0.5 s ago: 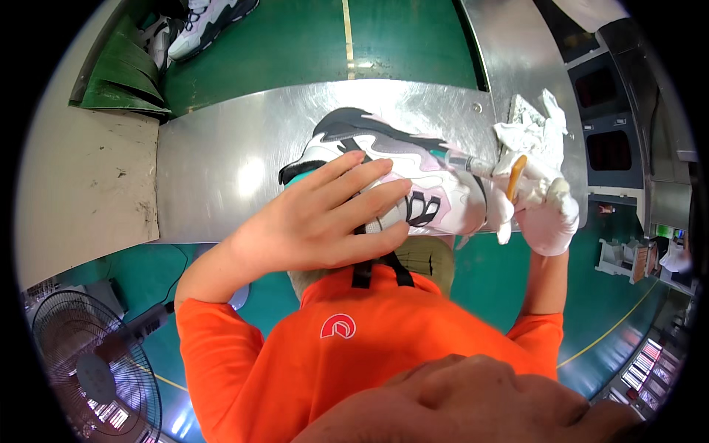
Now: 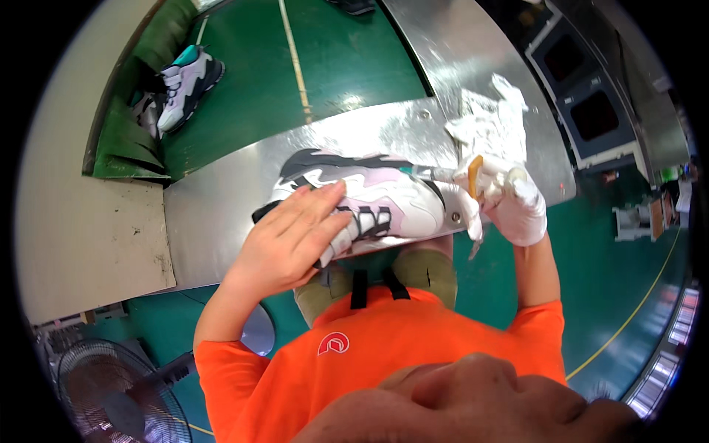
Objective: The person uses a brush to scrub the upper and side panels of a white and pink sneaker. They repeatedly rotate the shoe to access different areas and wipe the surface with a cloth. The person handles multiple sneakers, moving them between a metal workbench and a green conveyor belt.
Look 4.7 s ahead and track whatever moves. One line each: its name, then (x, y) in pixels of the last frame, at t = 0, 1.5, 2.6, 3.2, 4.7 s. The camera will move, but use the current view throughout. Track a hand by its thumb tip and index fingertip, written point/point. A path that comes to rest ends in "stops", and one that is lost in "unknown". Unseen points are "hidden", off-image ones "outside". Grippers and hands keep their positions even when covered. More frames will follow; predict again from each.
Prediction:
white and pink sneaker: (360, 197) (374, 208) (386, 195) (388, 172) (253, 160)
green-tipped syringe with tan scrubber: (445, 175) (476, 218) (469, 225) (437, 224) (283, 134)
left hand: (321, 240)/(342, 210) (358, 262)/(358, 242) (355, 244)/(359, 206) (345, 216)/(357, 147) (219, 87)/(242, 64)
right hand: (518, 180)/(462, 173) (541, 268)/(486, 226) (472, 298)/(468, 240) (422, 294)/(432, 245) (319, 232)/(295, 154)

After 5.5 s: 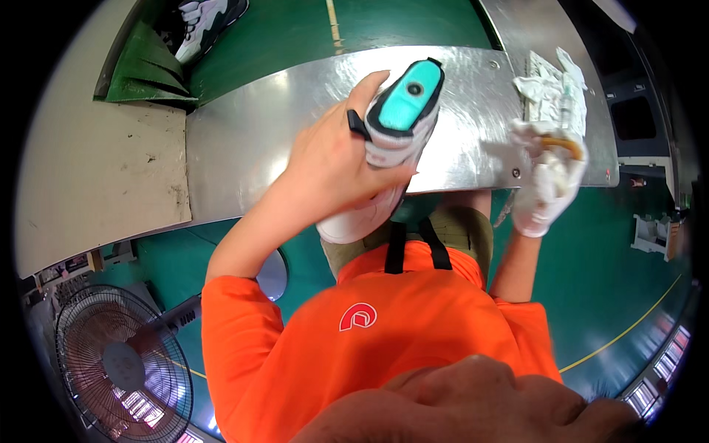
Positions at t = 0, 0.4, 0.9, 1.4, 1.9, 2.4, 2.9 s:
white and pink sneaker: (393, 144) (382, 133) (382, 141) (384, 137) (373, 129) (374, 129) (332, 91)
green-tipped syringe with tan scrubber: (568, 114) (471, 115) (465, 118) (479, 120) (481, 93) (483, 90) (540, 117)
left hand: (398, 160)/(371, 85) (382, 98)/(353, 66) (398, 107)/(365, 69) (390, 101)/(365, 68) (364, 90)/(346, 74) (363, 90)/(347, 75) (295, 51)/(292, 49)
right hand: (537, 159)/(562, 128) (417, 181)/(457, 136) (410, 183)/(447, 138) (426, 180)/(451, 153) (433, 133)/(467, 102) (431, 122)/(471, 95) (510, 126)/(535, 112)

